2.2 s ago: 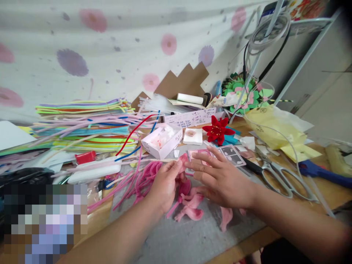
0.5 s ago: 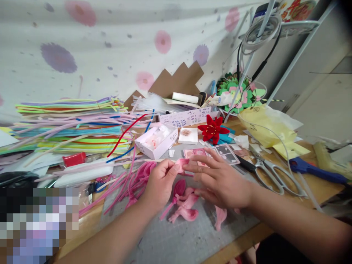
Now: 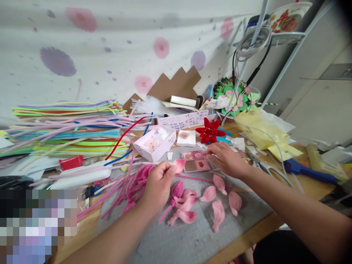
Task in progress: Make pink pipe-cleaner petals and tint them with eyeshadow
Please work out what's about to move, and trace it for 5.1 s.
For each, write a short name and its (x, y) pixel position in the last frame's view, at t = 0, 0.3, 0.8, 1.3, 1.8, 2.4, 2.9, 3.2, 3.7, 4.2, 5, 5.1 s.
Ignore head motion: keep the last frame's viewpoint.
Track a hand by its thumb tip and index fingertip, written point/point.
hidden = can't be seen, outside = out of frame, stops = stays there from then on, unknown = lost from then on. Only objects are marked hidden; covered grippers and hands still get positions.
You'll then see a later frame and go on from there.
pink pipe-cleaner petal: (178, 166) (178, 165) (179, 165) (178, 164) (175, 162) (173, 165) (170, 168) (165, 175) (179, 171) (188, 205) (193, 216) (193, 216)
pink pipe-cleaner petal: (209, 194) (209, 194) (209, 194) (209, 194) (209, 194) (209, 194) (209, 194) (209, 194) (209, 194) (209, 194) (212, 188) (209, 185)
left hand: (176, 166)/(175, 175) (176, 165)/(175, 174) (177, 167)/(179, 173) (174, 164)/(176, 170) (173, 162)/(170, 168) (176, 165)/(174, 168) (176, 171)/(174, 177) (176, 177)/(176, 179) (180, 170)/(177, 177) (193, 202)/(187, 216) (219, 195)/(222, 195) (216, 187)/(213, 188)
right hand: (207, 155)/(206, 156) (204, 158)/(205, 160) (193, 182)/(188, 176) (194, 186)/(191, 181) (204, 160)/(205, 161) (187, 192)/(185, 181) (188, 209)/(187, 196) (190, 214)/(186, 195) (232, 169)/(233, 166) (251, 184)/(250, 179) (246, 168)/(245, 167) (237, 163)/(234, 162)

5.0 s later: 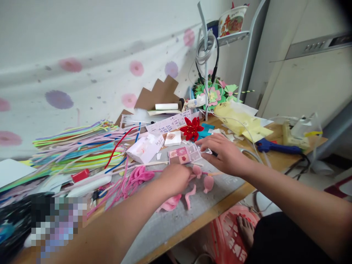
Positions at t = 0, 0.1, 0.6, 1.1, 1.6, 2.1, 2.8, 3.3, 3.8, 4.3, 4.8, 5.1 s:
pink pipe-cleaner petal: (191, 177) (188, 174) (164, 167) (163, 170) (164, 167) (163, 168) (161, 161) (160, 165) (160, 163) stops
left hand: (192, 181)/(192, 179) (189, 175)/(186, 176) (162, 165)/(158, 173) (160, 167)/(156, 175) (162, 168)/(157, 179) (160, 168)/(155, 179) (157, 162)/(159, 171) (156, 163)/(158, 175) stops
right hand: (203, 154)/(203, 154) (200, 152)/(198, 152) (165, 162)/(169, 158) (159, 164)/(164, 160) (160, 164)/(164, 159) (162, 164)/(162, 161) (184, 155)/(182, 154) (170, 171)/(162, 170) (171, 172)/(166, 174) (184, 155)/(185, 155) (172, 164)/(169, 161) (168, 173)/(165, 171)

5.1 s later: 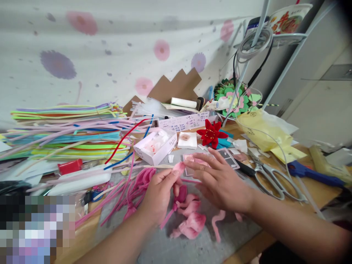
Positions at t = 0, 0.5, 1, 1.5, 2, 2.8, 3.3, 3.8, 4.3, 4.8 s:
right hand: (195, 187)/(191, 183) (195, 189)/(190, 183) (192, 189)/(186, 182) (204, 164)/(205, 165) (195, 181)/(191, 174) (195, 185)/(190, 179) (207, 160)/(205, 158) (205, 164)/(205, 163) (195, 193)/(191, 186) (196, 195)/(194, 190)

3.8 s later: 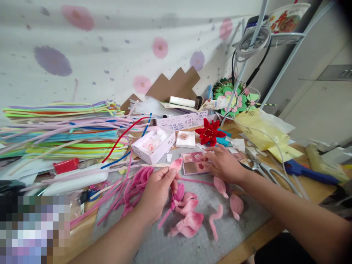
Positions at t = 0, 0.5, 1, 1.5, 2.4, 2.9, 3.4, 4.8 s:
left hand: (175, 166)/(179, 179) (176, 167)/(178, 180) (176, 170)/(175, 186) (170, 162)/(172, 178) (175, 165)/(174, 165) (176, 166)/(176, 165) (177, 167)/(172, 161) (177, 167)/(174, 164)
right hand: (203, 162)/(203, 161) (192, 191)/(189, 184) (194, 193)/(191, 188) (203, 161)/(203, 162) (200, 166)/(197, 163) (201, 189)/(197, 182) (194, 192)/(190, 187) (197, 166)/(194, 161)

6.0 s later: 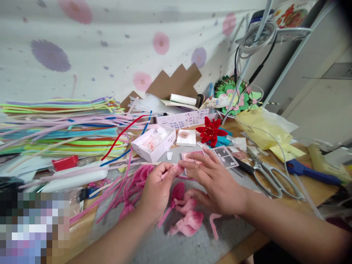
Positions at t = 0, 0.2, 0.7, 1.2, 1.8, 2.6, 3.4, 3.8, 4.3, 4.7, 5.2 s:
left hand: (177, 168)/(179, 171) (174, 166)/(174, 171) (174, 164)/(176, 169) (176, 167)/(177, 172) (176, 166)/(177, 170) (175, 164)/(174, 167) (178, 165)/(176, 170) (178, 167)/(178, 172) (175, 164)/(175, 166) (174, 165)/(172, 169) (176, 165)/(176, 168)
right hand: (188, 188)/(185, 175) (202, 162)/(203, 159) (196, 172)/(191, 161) (189, 190)/(186, 178) (189, 193)/(187, 182) (200, 164)/(197, 157) (192, 186)/(188, 174) (193, 187)/(191, 176) (200, 166)/(200, 163) (192, 181)/(189, 169) (189, 194)/(187, 184)

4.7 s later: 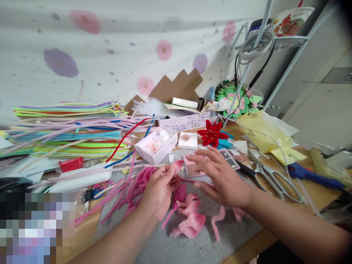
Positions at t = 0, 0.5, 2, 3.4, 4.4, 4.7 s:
left hand: (177, 168)/(175, 172) (179, 168)/(178, 171) (177, 174)/(175, 178) (178, 172)/(176, 182) stops
right hand: (194, 184)/(191, 172) (192, 197)/(189, 187) (190, 195)/(189, 187) (189, 191)/(187, 186) (199, 189)/(195, 182) (228, 188)/(224, 180)

